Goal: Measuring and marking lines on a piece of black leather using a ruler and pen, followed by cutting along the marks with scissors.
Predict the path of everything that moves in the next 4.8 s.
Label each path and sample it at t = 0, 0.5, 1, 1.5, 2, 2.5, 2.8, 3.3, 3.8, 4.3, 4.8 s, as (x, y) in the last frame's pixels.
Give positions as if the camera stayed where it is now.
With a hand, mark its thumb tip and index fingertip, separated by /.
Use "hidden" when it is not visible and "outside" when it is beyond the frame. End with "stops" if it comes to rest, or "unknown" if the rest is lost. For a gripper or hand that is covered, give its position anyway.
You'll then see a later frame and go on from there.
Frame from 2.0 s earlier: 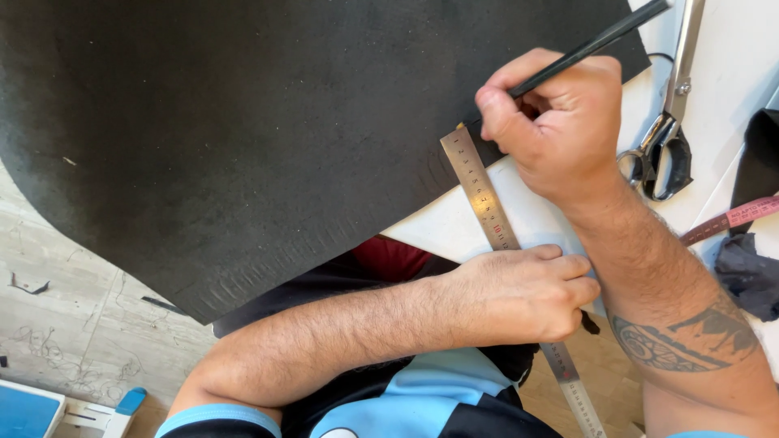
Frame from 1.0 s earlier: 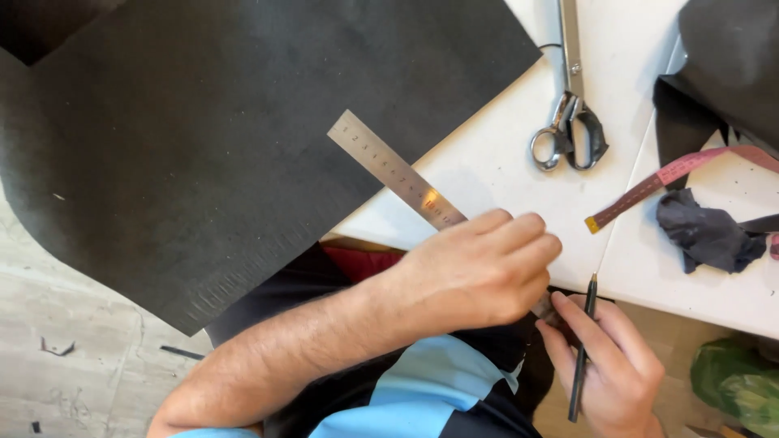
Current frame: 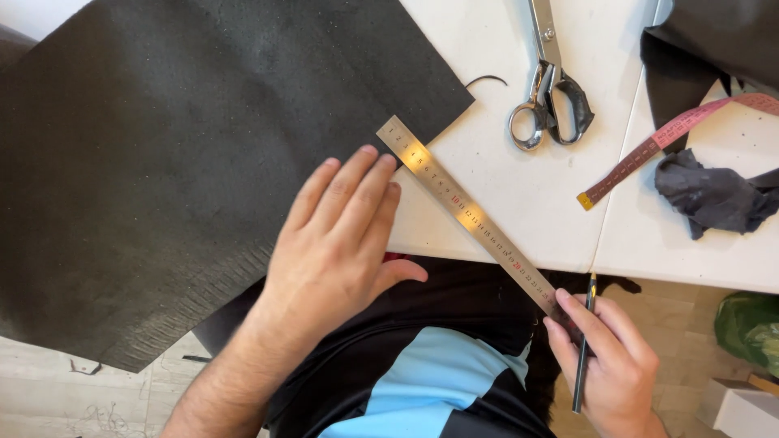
steel ruler: (481, 227) (477, 225) (477, 226) (474, 227) (473, 227) (489, 234) (495, 246) (504, 255) stops
black pen: (584, 343) (581, 344) (579, 347) (574, 351) (574, 352) (579, 351) (609, 357) (552, 34) (448, 36) (446, 42) (442, 52)
left hand: (434, 275)/(390, 186) (447, 262)/(396, 188) (453, 254)/(395, 189) (458, 253)/(395, 192) (462, 249)/(458, 212) (544, 265)/(521, 282) (547, 269)/(526, 278) (539, 262)/(523, 280) (545, 264)/(528, 284) stops
right hand: (552, 318)/(564, 296) (549, 319)/(560, 295) (547, 324)/(558, 299) (542, 328)/(554, 302) (542, 328)/(554, 301) (543, 326)/(557, 303) (561, 334)/(570, 298) (461, 58)/(457, 56) (406, 63)/(407, 75) (393, 72)/(403, 90) (386, 79)/(395, 96)

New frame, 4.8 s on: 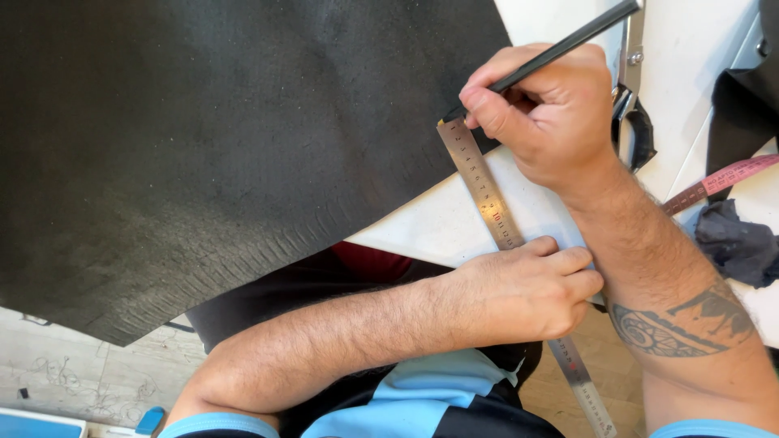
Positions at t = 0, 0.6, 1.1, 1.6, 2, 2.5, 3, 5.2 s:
large black leather sheet: (225, 134) (225, 134) (225, 134) (225, 134) (225, 134) (255, 120) (287, 127) hidden
steel ruler: (527, 276) (527, 272) (527, 267) (535, 263) (559, 240) (528, 239) (527, 242) (685, 210)
black pen: (542, 61) (554, 45) (768, 313) (614, 394) (632, 381) (613, 378) (615, 376) (688, 374)
left hand: (576, 300)/(552, 314) (574, 296)/(550, 314) (566, 297)/(544, 309) (604, 310)/(575, 324) (516, 274)/(501, 210) (496, 295)/(444, 187) (497, 283)/(443, 188) unknown
right hand: (471, 78)/(471, 97) (488, 66)/(486, 88) (730, 285)/(697, 258) (566, 360)/(603, 341) (595, 347)/(623, 330) (575, 351)/(602, 331) (578, 349)/(604, 333) (653, 340)/(685, 329)

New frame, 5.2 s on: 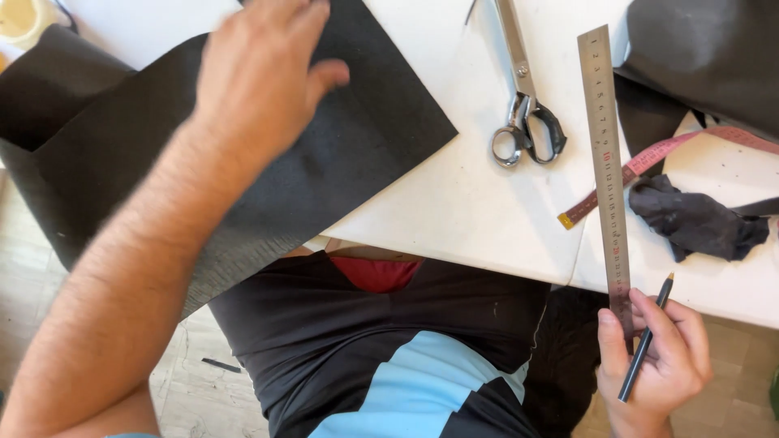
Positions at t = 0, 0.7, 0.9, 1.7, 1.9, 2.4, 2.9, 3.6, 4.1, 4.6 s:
large black leather sheet: hidden (248, 78) (264, 67) (301, 56) (306, 76) (271, 79) stops
steel ruler: (610, 183) (621, 171) (649, 159) (633, 115) (340, 104) (220, 173) (174, 154) (220, 156) (230, 156) (232, 152)
black pen: (646, 338) (652, 328) (663, 330) (651, 274) (495, 215) (348, 179) (332, 169) (436, 195) (447, 184) (450, 181)
right hand: (608, 309)/(637, 295) (615, 300)/(644, 283) (625, 299)/(658, 284) (609, 246)/(634, 220) (456, 211)/(461, 178) (322, 185)/(317, 161) (309, 181)/(301, 150) (412, 185)/(411, 175) (417, 178)/(422, 161) (421, 178)/(424, 162)

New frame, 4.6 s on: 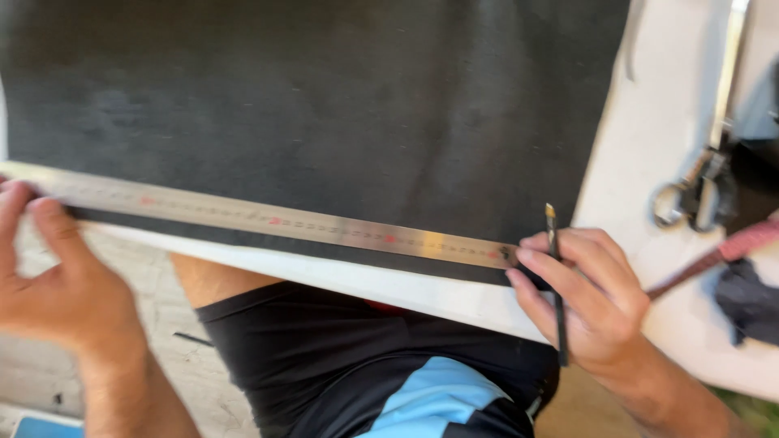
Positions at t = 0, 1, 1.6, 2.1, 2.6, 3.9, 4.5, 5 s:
steel ruler: (274, 219) (259, 227) (254, 223) (255, 223) (258, 222) (297, 216) (271, 214) (271, 214)
black pen: (557, 286) (548, 291) (548, 291) (549, 291) (548, 295) (560, 294) (628, 287) (620, 253)
left hand: (28, 199)/(19, 187) (12, 195)/outside outside/(1, 195) outside outside unknown
right hand: (512, 265)/(526, 255) (506, 263)/(512, 259) (508, 265)/(513, 259) (508, 265)/(514, 259) (509, 269)/(514, 261) (521, 268)/(530, 264) (612, 288)/(575, 252) (569, 246)/(576, 238)

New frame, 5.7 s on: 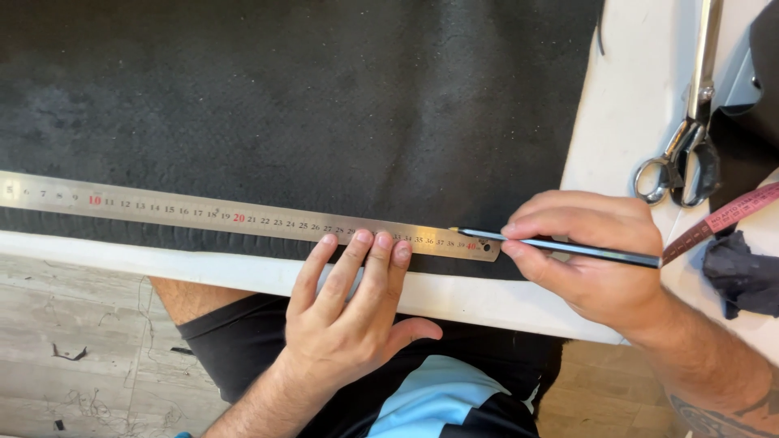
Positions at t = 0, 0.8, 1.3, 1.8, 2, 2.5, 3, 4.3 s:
steel ruler: (240, 219) (240, 219) (240, 219) (240, 219) (240, 219) (240, 219) (240, 219) (258, 207)
black pen: (556, 246) (438, 225) (440, 232) (253, 194) (182, 181) outside outside (500, 287)
left hand: (445, 340)/(404, 246) (374, 370)/(326, 261) (274, 311)/(195, 223) (256, 306)/(184, 220) (248, 307)/(185, 225) (193, 325)/(176, 243) (176, 323)/(169, 251) (265, 319)/(187, 235)
right hand: (501, 241)/(512, 236) (389, 219)/(399, 216) (391, 226)/(396, 220) (209, 207)/(218, 195) (140, 194)/(145, 183) outside outside (452, 282)/(463, 259)

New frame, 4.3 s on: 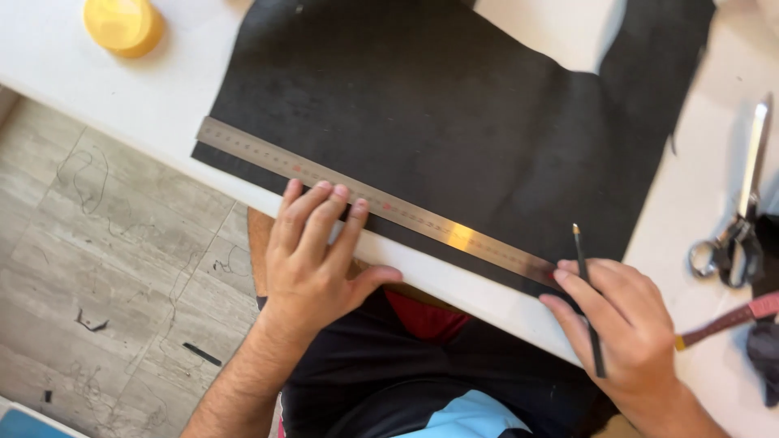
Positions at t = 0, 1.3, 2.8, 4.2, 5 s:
large black leather sheet: (438, 122) (438, 122) (438, 122) (486, 158) (502, 178)
steel ruler: (387, 207) (460, 144) (506, 320) (506, 322) (533, 332)
black pen: (588, 301) (675, 171) (717, 370) outside outside
left hand: (407, 280)/(363, 206) (415, 296)/(369, 231) (491, 339)/(477, 307) (427, 215)/(392, 151) (474, 272)/(471, 263)
right hand: (542, 293)/(560, 273) (679, 167)/(664, 151) (661, 359)/(665, 347) (620, 433)/(631, 433) (633, 429)/(645, 432)

